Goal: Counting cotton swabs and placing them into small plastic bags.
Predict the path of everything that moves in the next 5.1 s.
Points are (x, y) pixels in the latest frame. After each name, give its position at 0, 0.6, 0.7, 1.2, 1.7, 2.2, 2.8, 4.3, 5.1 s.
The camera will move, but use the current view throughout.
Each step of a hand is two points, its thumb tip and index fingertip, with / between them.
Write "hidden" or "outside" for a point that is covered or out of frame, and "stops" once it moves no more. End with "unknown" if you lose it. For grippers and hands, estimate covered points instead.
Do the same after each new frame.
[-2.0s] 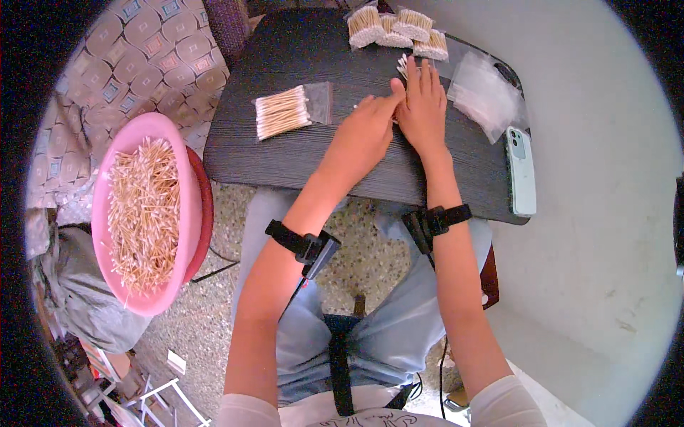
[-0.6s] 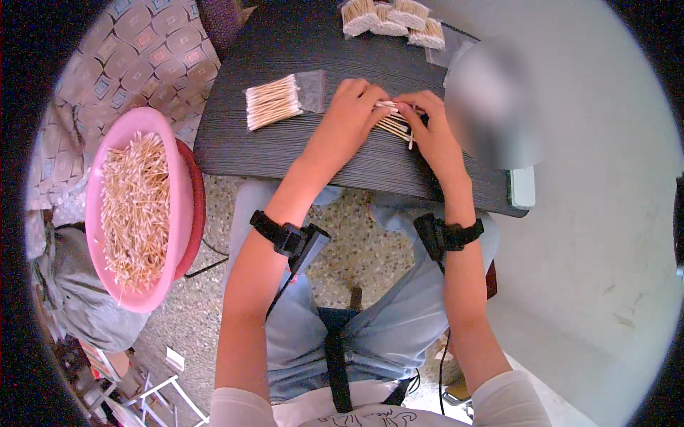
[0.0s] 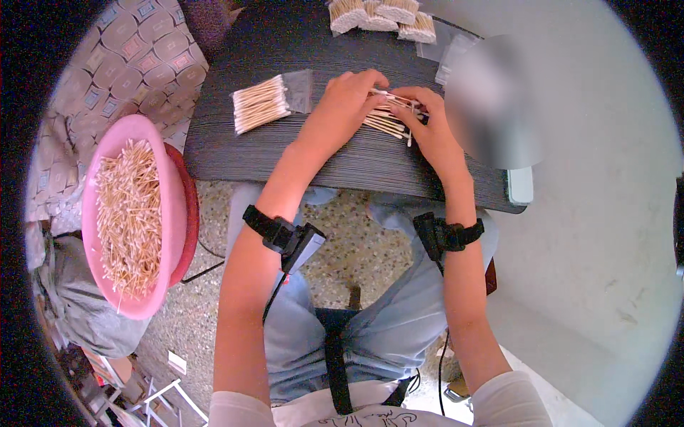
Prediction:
left hand: (383, 99)/(383, 88) (382, 91)/(385, 73) (385, 106)/(386, 81) (396, 109)/(384, 73) (395, 126)/(389, 87) (392, 126)/(376, 83) (388, 121)/(376, 79) (391, 136)/(380, 94) (367, 109)/(366, 79)
right hand: (395, 110)/(397, 99) (410, 95)/(404, 84) (410, 100)/(405, 86) (421, 109)/(426, 95) (433, 103)/(431, 99) (413, 114)/(402, 87) (402, 103)/(389, 81) (407, 104)/(404, 85) (408, 105)/(412, 105)

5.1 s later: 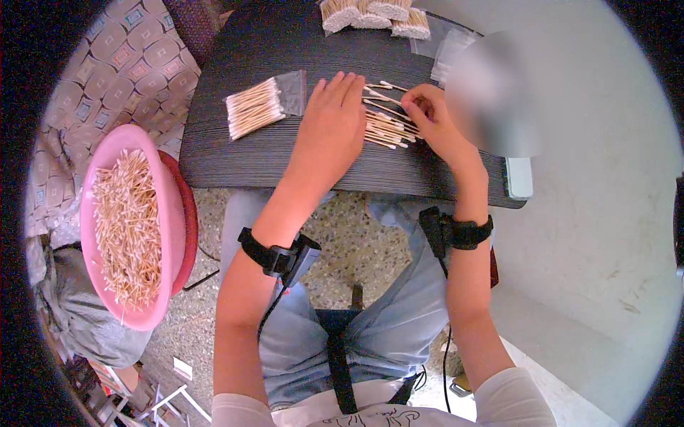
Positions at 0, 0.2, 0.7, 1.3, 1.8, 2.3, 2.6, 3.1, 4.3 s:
left hand: (364, 109)/(361, 78) (350, 114)/(356, 93) (353, 107)/(360, 89) (365, 118)/(373, 97) (370, 107)/(368, 80) (376, 112)/(379, 83) (372, 106)/(374, 81) (371, 102)/(372, 75) unknown
right hand: (405, 104)/(409, 103) (416, 98)/(417, 97) (412, 99)/(414, 97) (419, 98)/(420, 94) (399, 102)/(384, 85) (388, 112)/(392, 79) (390, 110)/(392, 79) (401, 97)/(401, 72) (393, 110)/(396, 76)

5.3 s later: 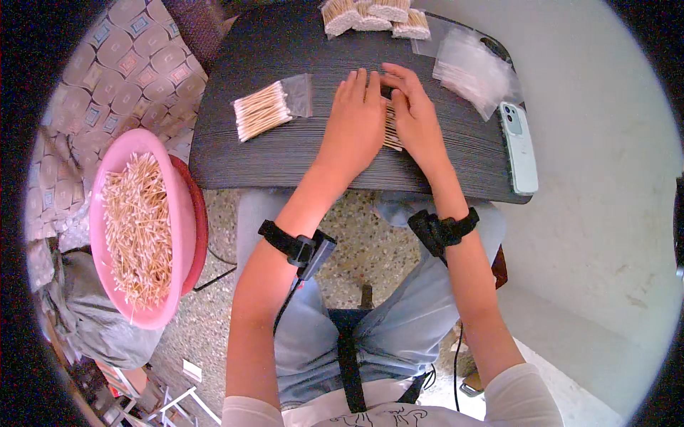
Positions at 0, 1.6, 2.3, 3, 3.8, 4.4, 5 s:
bunch of wooden cotton swabs: (389, 121) (380, 107) (377, 109) (378, 110) (381, 110) (379, 107) (382, 101)
left hand: (381, 99)/(374, 73) (383, 116)/(370, 82) (353, 66)/(352, 54) (355, 70)/(359, 52) (357, 103)/(372, 76) (368, 115)/(368, 72) (391, 104)/(372, 69)
right hand: (398, 90)/(389, 67) (396, 94)/(390, 70) (401, 83)/(396, 66) (393, 83)/(391, 61) (390, 114)/(389, 80) (390, 129)/(396, 78) (390, 109)/(389, 76)

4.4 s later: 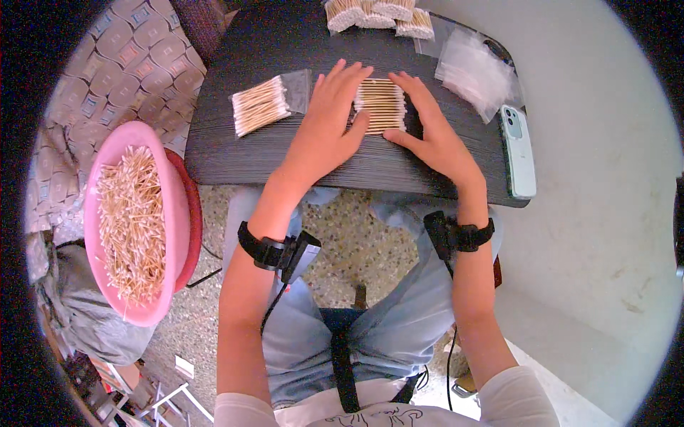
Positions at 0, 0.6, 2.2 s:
bunch of wooden cotton swabs: (379, 106) (382, 100) (385, 119)
left hand: (368, 114)/(370, 70) (391, 104)/(373, 67) (372, 130)/(368, 123)
right hand: (389, 129)/(397, 78) (391, 109)/(391, 75) (387, 119)/(387, 117)

